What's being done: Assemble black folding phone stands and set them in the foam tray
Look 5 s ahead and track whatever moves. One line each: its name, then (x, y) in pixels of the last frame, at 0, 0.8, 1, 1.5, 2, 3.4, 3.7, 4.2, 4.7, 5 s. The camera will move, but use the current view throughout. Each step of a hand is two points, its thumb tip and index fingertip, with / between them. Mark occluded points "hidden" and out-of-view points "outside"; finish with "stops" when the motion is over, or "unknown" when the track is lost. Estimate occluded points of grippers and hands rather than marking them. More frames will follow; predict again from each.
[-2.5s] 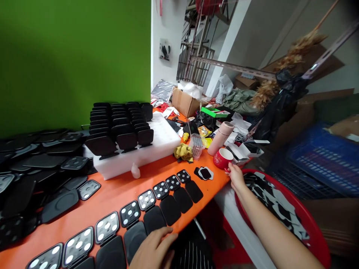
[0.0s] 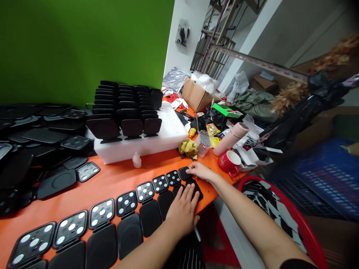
black square pad: hidden hidden (210, 174) (211, 174) (198, 171) (173, 178) stops
right hand: (186, 171)/(192, 172) (208, 174)/(208, 172) (212, 180)/(210, 172) (212, 179)/(216, 174) (201, 169)/(205, 172) (177, 178)/(183, 179) (177, 177)/(183, 179) (176, 178)/(182, 178) (175, 178)/(180, 179) (179, 171)/(185, 173)

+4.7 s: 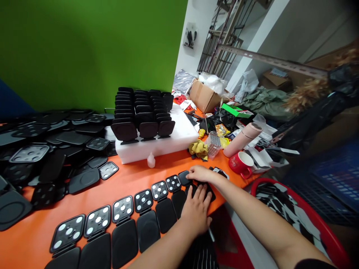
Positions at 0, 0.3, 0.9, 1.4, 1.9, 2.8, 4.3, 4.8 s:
black square pad: hidden hidden hidden hidden hidden (220, 175) (174, 183) (173, 183)
right hand: (187, 177)/(192, 178) (191, 170)/(197, 173) (218, 178)/(219, 169) (194, 186)/(188, 182) (201, 172)/(195, 168) (221, 180)/(221, 172) (176, 180)/(179, 182) (176, 180)/(182, 181)

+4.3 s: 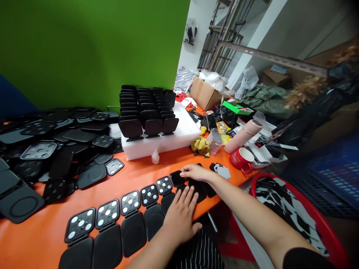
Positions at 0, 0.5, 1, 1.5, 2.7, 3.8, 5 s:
right hand: (181, 175)/(183, 177) (180, 175)/(186, 176) (180, 175)/(185, 175) (179, 177)/(184, 177) (223, 179)/(221, 168) (195, 151)/(193, 146) (222, 175)/(223, 165)

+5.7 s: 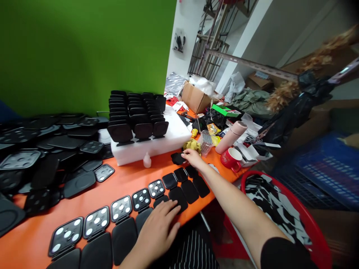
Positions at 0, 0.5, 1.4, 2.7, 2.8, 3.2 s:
black square pad: (181, 158) (179, 159) (156, 189) stops
left hand: (176, 224)/(182, 208) (177, 228)/(182, 209) (184, 232)/(183, 209) (183, 230)/(184, 208) stops
right hand: (183, 155)/(183, 155) (181, 154)/(182, 158) (161, 183)/(162, 185) (162, 181)/(161, 181) (162, 181)/(160, 182) (208, 166)/(207, 161)

